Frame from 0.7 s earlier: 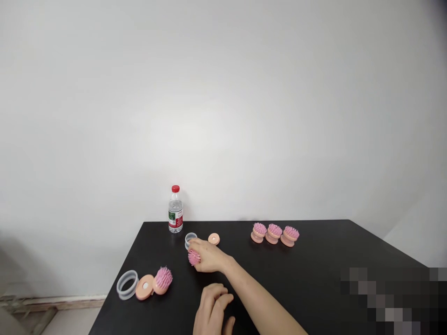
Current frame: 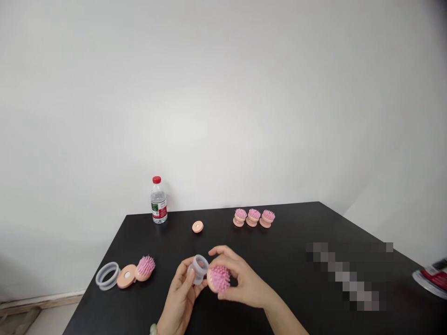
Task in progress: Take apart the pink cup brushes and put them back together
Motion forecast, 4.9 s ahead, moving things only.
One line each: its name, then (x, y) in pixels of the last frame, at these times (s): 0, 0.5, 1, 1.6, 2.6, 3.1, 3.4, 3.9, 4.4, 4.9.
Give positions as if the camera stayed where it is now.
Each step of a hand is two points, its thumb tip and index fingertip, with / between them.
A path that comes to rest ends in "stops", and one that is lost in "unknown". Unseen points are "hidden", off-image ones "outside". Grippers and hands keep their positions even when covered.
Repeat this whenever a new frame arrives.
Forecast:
pink bristle brush head: (219, 278) (215, 272) (214, 273) (215, 285) (212, 269) (211, 271) (197, 272) (189, 271) stops
clear plastic brush cup: (200, 268) (201, 280) (200, 279) (200, 288) (200, 276) (200, 280) (193, 284) (204, 274) (202, 272) (200, 271)
peach round brush lid: (198, 226) (198, 226) (198, 226) (198, 226) (198, 226) (198, 226) (198, 226) (195, 230) (214, 260) (209, 271)
left hand: (194, 265)/(200, 260) (202, 282)/(206, 266) (201, 281)/(205, 267) (196, 266)/(208, 287) (207, 282)/(204, 269) (208, 288)/(203, 273) (202, 282)/(193, 257) (202, 280)/(191, 259) stops
right hand: (217, 302)/(209, 272) (212, 287)/(210, 259) (214, 287)/(207, 263) (217, 298)/(208, 281) (213, 287)/(210, 247) (210, 285)/(211, 258) (205, 271)/(204, 242) (191, 232)/(192, 228) (210, 264)/(208, 258) (208, 285)/(209, 260)

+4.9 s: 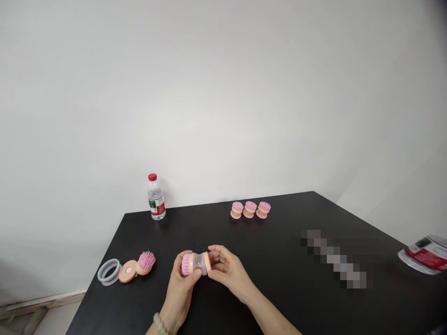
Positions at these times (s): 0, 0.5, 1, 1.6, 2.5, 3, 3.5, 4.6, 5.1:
pink bristle brush head: (187, 264) (186, 263) (188, 265) (192, 267) (196, 265) (202, 267) (220, 220) (218, 211) (218, 211)
clear plastic brush cup: (199, 263) (198, 264) (198, 266) (203, 268) (208, 271) (209, 275) (220, 226) (218, 217) (218, 217)
peach round brush lid: (207, 262) (206, 265) (206, 267) (210, 271) (212, 272) (212, 277) (219, 230) (217, 220) (217, 220)
clear plastic brush cup: (109, 272) (109, 272) (109, 272) (109, 272) (109, 272) (109, 272) (109, 272) (109, 272) (98, 272)
left hand: (201, 268)/(192, 253) (198, 265)/(192, 255) (202, 267)/(197, 258) (208, 278)/(198, 259) (209, 278)/(200, 263) (212, 280)/(202, 262) (205, 278)/(202, 258) (102, 269)/(106, 249) (108, 268)/(103, 262)
right hand: (206, 275)/(207, 252) (206, 278)/(203, 254) (204, 280)/(202, 254) (207, 262)/(208, 285) (203, 282)/(202, 275) (205, 293)/(200, 260) (216, 228)/(218, 221) (211, 271)/(205, 251) (176, 293)/(168, 266)

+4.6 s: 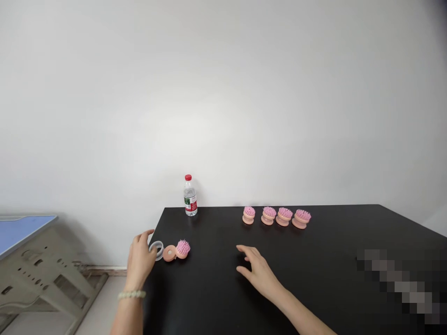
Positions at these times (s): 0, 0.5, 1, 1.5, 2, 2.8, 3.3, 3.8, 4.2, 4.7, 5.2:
pink bristle brush head: (182, 248) (182, 248) (187, 251) (228, 259) (226, 269) (225, 284) (228, 273) (229, 276) (224, 267) (225, 268) (226, 271)
clear plastic brush cup: (156, 250) (151, 246) (164, 243) (209, 261) (212, 268) (212, 281) (215, 270) (216, 274) (211, 269) (213, 270) (215, 272)
left hand: (154, 245)/(156, 231) (157, 246)/(153, 241) (171, 246)/(167, 233) (215, 271)/(209, 256) (220, 278)/(218, 261) (217, 261)/(220, 284) (225, 282)/(219, 265) (223, 282)/(221, 274) (219, 274)/(213, 263) (220, 277)/(215, 265) (218, 277)/(223, 266)
right hand: (241, 267)/(235, 248) (209, 278)/(202, 254) (184, 259)/(181, 244) (227, 270)/(225, 244) (223, 285)/(220, 254) (224, 282)/(212, 280) (223, 277)/(226, 257) (221, 266)/(224, 263) (221, 284)/(220, 253) (221, 282)/(220, 259) (224, 277)/(224, 266)

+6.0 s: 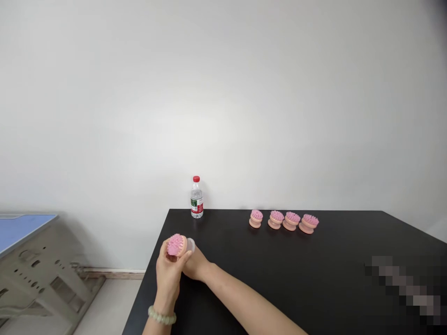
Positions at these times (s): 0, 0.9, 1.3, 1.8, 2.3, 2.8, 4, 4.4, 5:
pink bristle brush head: (177, 246) (210, 259) (215, 263) (215, 263) (216, 264) (218, 266) (219, 267) (216, 264) (223, 263)
clear plastic brush cup: (190, 246) (222, 263) (225, 267) (225, 268) (225, 269) (225, 270) (229, 271) (226, 269) (233, 265)
left hand: (190, 248)/(177, 236) (221, 267)/(213, 255) (226, 274)/(217, 255) (228, 275)/(218, 256) (229, 278)/(220, 262) (231, 279)/(222, 272) (224, 274)/(215, 253) (229, 276)/(218, 259) (225, 276)/(209, 241)
right hand: (171, 259)/(168, 258) (231, 276)/(230, 258) (225, 282)/(229, 262) (225, 284)/(227, 262) (227, 285)/(229, 265) (233, 288)/(226, 277) (226, 288)/(221, 260) (224, 282)/(222, 262) (226, 280)/(224, 260)

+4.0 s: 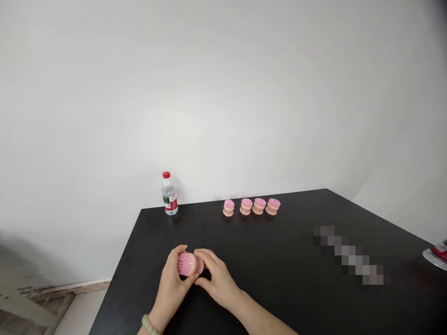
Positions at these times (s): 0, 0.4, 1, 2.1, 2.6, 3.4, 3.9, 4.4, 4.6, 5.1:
pink bristle brush head: (186, 264) (183, 262) (192, 259) (214, 207) stops
clear plastic brush cup: (198, 265) (195, 265) (202, 259) (214, 212) stops
peach round brush lid: (203, 265) (201, 265) (206, 258) (214, 215) stops
pink bristle brush head: (273, 204) (273, 204) (273, 204) (273, 204) (276, 201) (209, 274) (196, 264) (195, 264) (194, 263) (187, 259)
clear plastic brush cup: (272, 209) (272, 209) (272, 209) (272, 209) (274, 207) (219, 275) (207, 264) (205, 267) (205, 263) (198, 260)
peach round brush lid: (271, 212) (271, 212) (271, 212) (271, 212) (273, 209) (247, 233) (214, 263) (213, 269) (212, 263) (218, 261)
left hand: (194, 269)/(186, 250) (197, 271)/(189, 255) (195, 271)/(180, 238) (186, 257)/(180, 247) unknown
right hand: (197, 282)/(191, 256) (194, 277)/(192, 257) (198, 274)/(195, 255) (222, 219)/(224, 216) (274, 201)/(277, 199) (208, 290)/(205, 256) (206, 279)/(203, 260) (205, 288)/(203, 257) (204, 282)/(204, 251) (216, 272)/(212, 258)

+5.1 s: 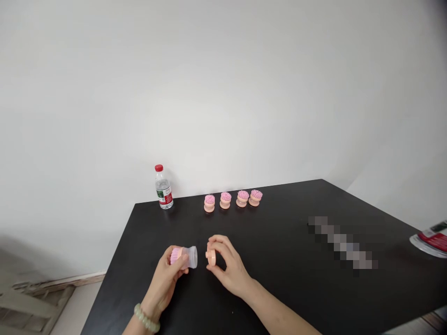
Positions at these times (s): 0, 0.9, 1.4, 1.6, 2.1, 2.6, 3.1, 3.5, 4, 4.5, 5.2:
pink bristle brush head: (178, 258) (185, 262) (191, 257) (203, 265) (210, 266) (207, 265) (208, 267) (216, 267) (226, 248) (199, 264) (199, 261)
clear plastic brush cup: (191, 258) (198, 263) (198, 272) (192, 273) (197, 272) (192, 268) (194, 270) (186, 274) (188, 263) (177, 265) (181, 267)
left hand: (189, 252)/(187, 254) (198, 268)/(190, 250) (199, 270)/(194, 249) (204, 277)/(199, 253) (206, 282)/(203, 263) (205, 278)/(198, 262) (208, 280)/(199, 266) (192, 258)/(189, 273) (194, 273)/(190, 251) (176, 274)/(182, 253) (180, 278)/(187, 255)
right hand: (211, 265)/(207, 253) (206, 273)/(204, 245) (204, 284)/(203, 253) (201, 293)/(203, 243) (205, 282)/(206, 262) (204, 295)/(202, 245) (205, 294)/(201, 256) (210, 279)/(208, 259) (223, 257)/(219, 239) (196, 281)/(194, 252) (197, 279)/(187, 246)

